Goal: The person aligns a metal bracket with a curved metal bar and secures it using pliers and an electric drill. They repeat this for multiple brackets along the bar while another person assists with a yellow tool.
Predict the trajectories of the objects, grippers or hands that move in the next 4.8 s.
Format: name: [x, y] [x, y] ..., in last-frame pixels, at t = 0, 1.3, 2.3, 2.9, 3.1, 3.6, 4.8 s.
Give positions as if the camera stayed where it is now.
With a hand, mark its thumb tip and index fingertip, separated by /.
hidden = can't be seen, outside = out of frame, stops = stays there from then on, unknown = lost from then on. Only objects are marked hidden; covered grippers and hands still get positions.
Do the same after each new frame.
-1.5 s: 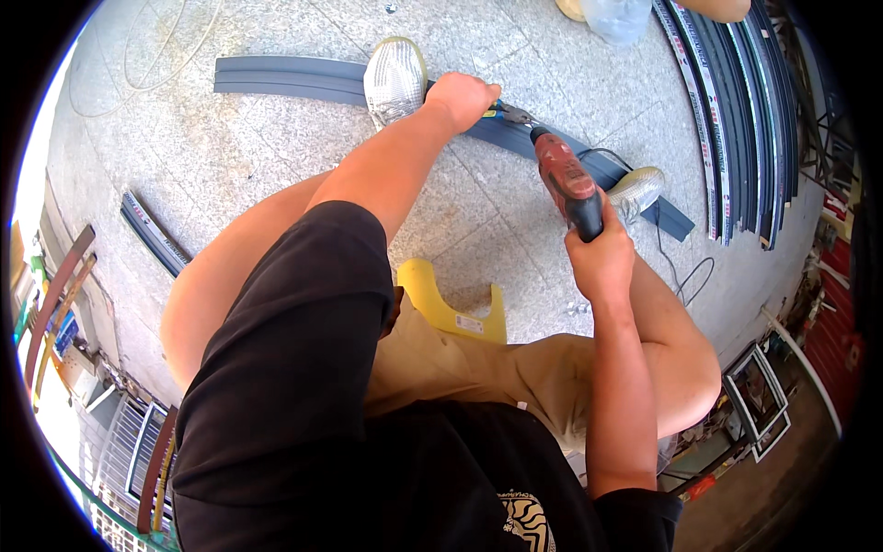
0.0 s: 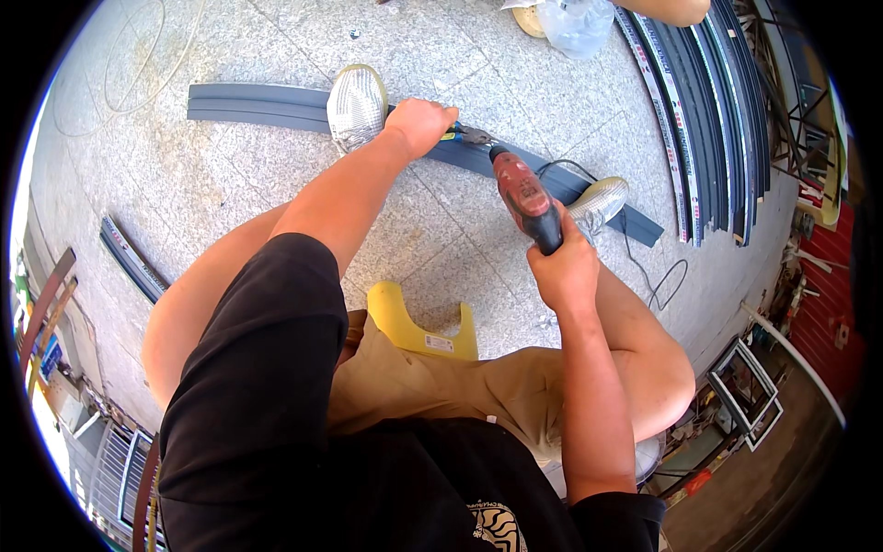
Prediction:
red and black electric drill: [524, 197] [522, 199] [526, 197] [516, 191] [520, 195] [681, 274] [681, 279]
pliers with blue and yellow handles: [462, 134] [456, 133] [458, 135] [457, 136] [457, 134] [452, 129] [446, 122]
left hand: [434, 122]/[441, 116] [422, 126]/[433, 117] [430, 123]/[435, 117] [425, 128]/[436, 118] [425, 128]/[436, 118] [417, 123]/[429, 115] [421, 126]/[424, 104]
right hand: [540, 246]/[554, 197] [534, 250]/[551, 204] [536, 246]/[555, 201] [526, 238]/[544, 195] [531, 238]/[553, 194] [691, 340]/[712, 293] [679, 331]/[695, 294]

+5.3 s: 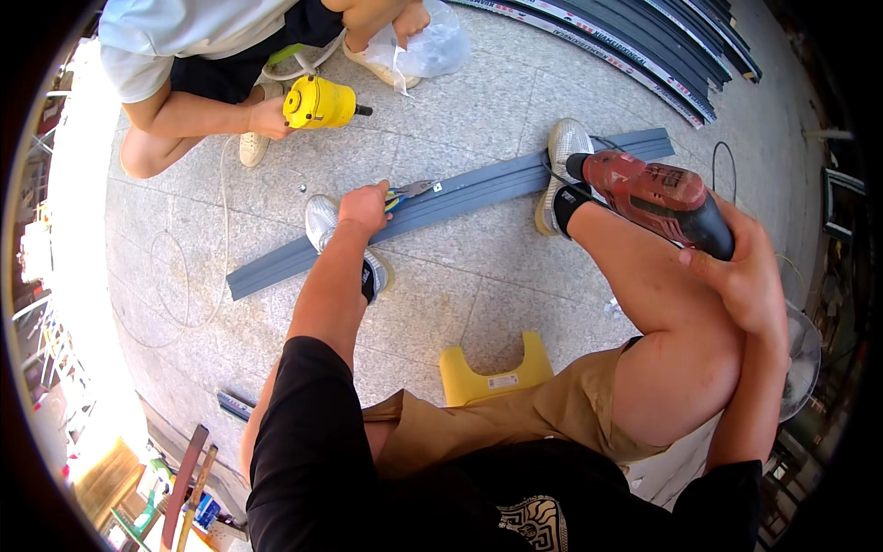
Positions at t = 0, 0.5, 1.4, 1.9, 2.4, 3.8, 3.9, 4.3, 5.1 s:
red and black electric drill: [654, 199] [644, 211] [591, 305] [593, 296] [597, 295] [597, 295] [599, 295] [599, 296] [606, 301]
pliers with blue and yellow handles: [403, 193] [403, 194] [403, 196] [401, 196] [402, 195] hidden hidden hidden [341, 194]
left hand: [388, 213]/[380, 194] [389, 214]/[382, 195] [388, 215]/[382, 195] [387, 214]/[382, 193] [388, 213]/[382, 193] [385, 214]/[388, 189] [384, 218]/[388, 193] [384, 218]/[387, 191] [321, 204]/[324, 190]
right hand: [693, 257]/[688, 193] [686, 264]/[682, 193] [659, 324]/[617, 277] [658, 315]/[619, 264] [661, 316]/[621, 266] [663, 316]/[623, 267] [663, 317]/[623, 269] stops

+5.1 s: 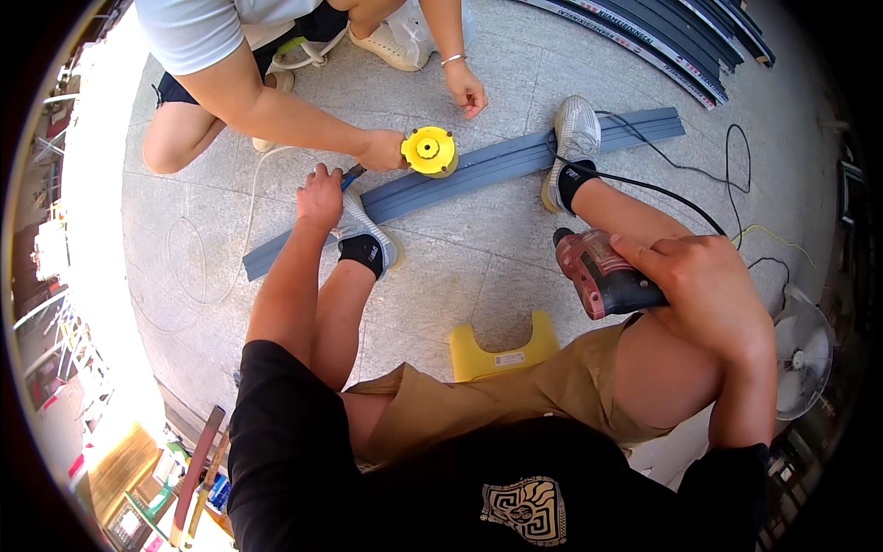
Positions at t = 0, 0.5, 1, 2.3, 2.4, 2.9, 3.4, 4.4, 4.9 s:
red and black electric drill: [603, 273] [608, 276] [600, 277] [597, 266] [596, 265] [599, 255] [603, 241] [599, 249] [596, 245]
pliers with blue and yellow handles: [350, 175] [306, 241] [310, 250] [313, 241] [323, 240] [379, 190] [428, 171] [419, 204] [426, 199]
left hand: [330, 185]/[334, 171] [279, 262]/[293, 243] [282, 272]/[296, 248] [294, 270]/[300, 255] [300, 267]/[306, 250] [364, 211]/[363, 191] [417, 188]/[415, 172] [427, 201]/[425, 206] [434, 195]/[436, 199]
right hand: [663, 287]/[626, 243] [654, 292]/[624, 251] [644, 297]/[625, 258] [636, 273]/[612, 242] [638, 273]/[611, 240] [637, 279]/[620, 237] [642, 271]/[620, 211] [650, 279]/[618, 218] [645, 278]/[615, 217]

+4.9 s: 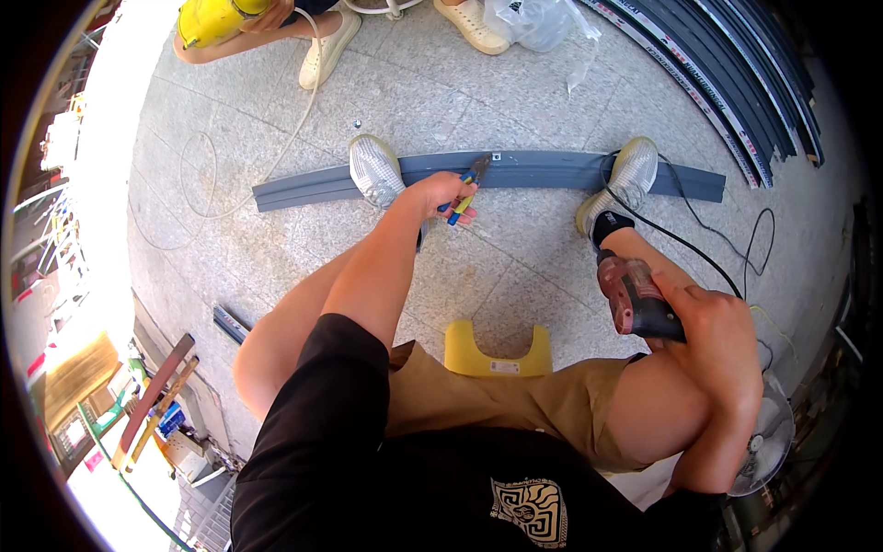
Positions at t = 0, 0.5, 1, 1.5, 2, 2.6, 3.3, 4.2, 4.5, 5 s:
pliers with blue and yellow handles: [466, 186] [466, 186] [465, 185] [461, 184] [458, 181] [455, 164] [464, 161] [459, 158] stops
left hand: [475, 185]/[476, 189] [473, 191]/[476, 191] [472, 189]/[469, 193] [466, 187]/[470, 190] [464, 182]/[467, 186] [455, 168]/[439, 160] [458, 184]/[444, 167] [427, 164]/[437, 150] stops

